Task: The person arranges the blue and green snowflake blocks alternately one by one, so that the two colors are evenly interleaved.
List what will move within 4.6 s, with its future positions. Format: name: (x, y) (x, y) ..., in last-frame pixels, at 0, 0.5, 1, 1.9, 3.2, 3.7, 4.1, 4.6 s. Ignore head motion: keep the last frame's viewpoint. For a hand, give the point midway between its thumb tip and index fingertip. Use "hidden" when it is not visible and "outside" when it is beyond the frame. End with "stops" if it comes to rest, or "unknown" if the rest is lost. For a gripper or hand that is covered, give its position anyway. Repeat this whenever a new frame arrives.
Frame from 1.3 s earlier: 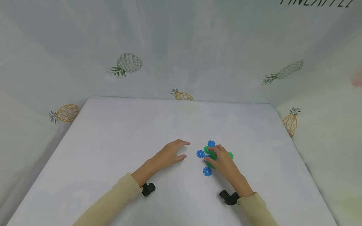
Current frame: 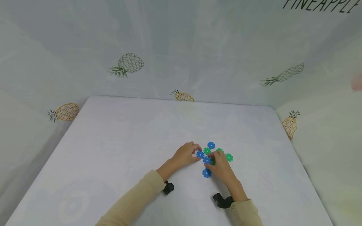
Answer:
blue snowflake block: (200, 154) (200, 154) (200, 154) (201, 155) (178, 140) (161, 132) (151, 129) (145, 129)
green snowflake block: (213, 161) (214, 167) stops
left hand: (202, 157) (202, 157) (203, 157) (203, 157) (179, 141) (161, 133) (150, 131) (143, 131)
right hand: (209, 163) (212, 168) (216, 172) stops

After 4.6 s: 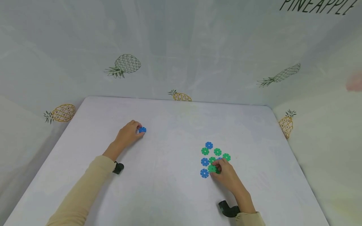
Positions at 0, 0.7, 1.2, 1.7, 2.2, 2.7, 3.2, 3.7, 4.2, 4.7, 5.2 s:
green snowflake block: (212, 169) (212, 169) (212, 168) (212, 168) (202, 161) (178, 149) (159, 138) (151, 133) (149, 131) stops
right hand: (214, 172) (214, 172) (214, 172) (214, 171) (203, 165) (178, 152) (159, 140) (150, 134) (149, 131) stops

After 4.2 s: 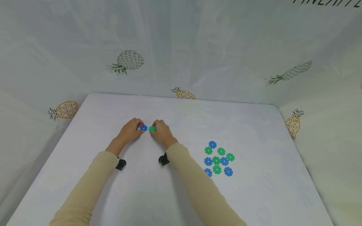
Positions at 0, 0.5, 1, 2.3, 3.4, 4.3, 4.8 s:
right hand: (151, 129) (150, 130) (149, 130) (149, 129) (166, 139) (208, 162) (214, 173)

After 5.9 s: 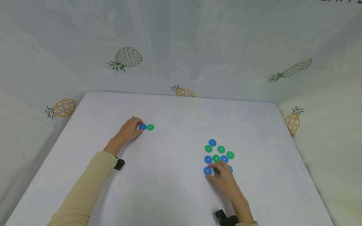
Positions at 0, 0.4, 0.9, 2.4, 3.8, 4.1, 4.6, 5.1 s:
blue snowflake block: (208, 171) (208, 171) (208, 171) (208, 171) (208, 171) (208, 171) (200, 164) (184, 149)
left hand: (141, 128) (141, 128) (141, 127) (149, 128) stops
right hand: (209, 174) (209, 174) (209, 174) (209, 175) (209, 175) (209, 174) (203, 166) (186, 150)

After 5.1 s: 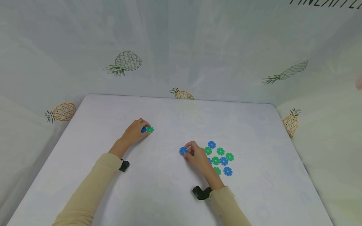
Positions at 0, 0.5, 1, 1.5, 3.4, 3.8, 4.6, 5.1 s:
blue snowflake block: (184, 151) (170, 139) (161, 132) (159, 130) stops
right hand: (186, 152) (172, 140) (162, 132) (159, 129) stops

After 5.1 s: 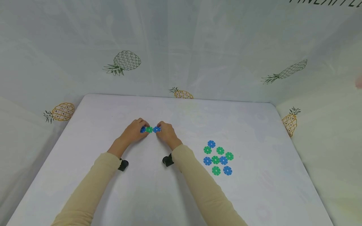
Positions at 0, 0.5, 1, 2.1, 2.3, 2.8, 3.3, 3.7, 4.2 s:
right hand: (157, 130) (160, 129) (179, 134) (209, 154) stops

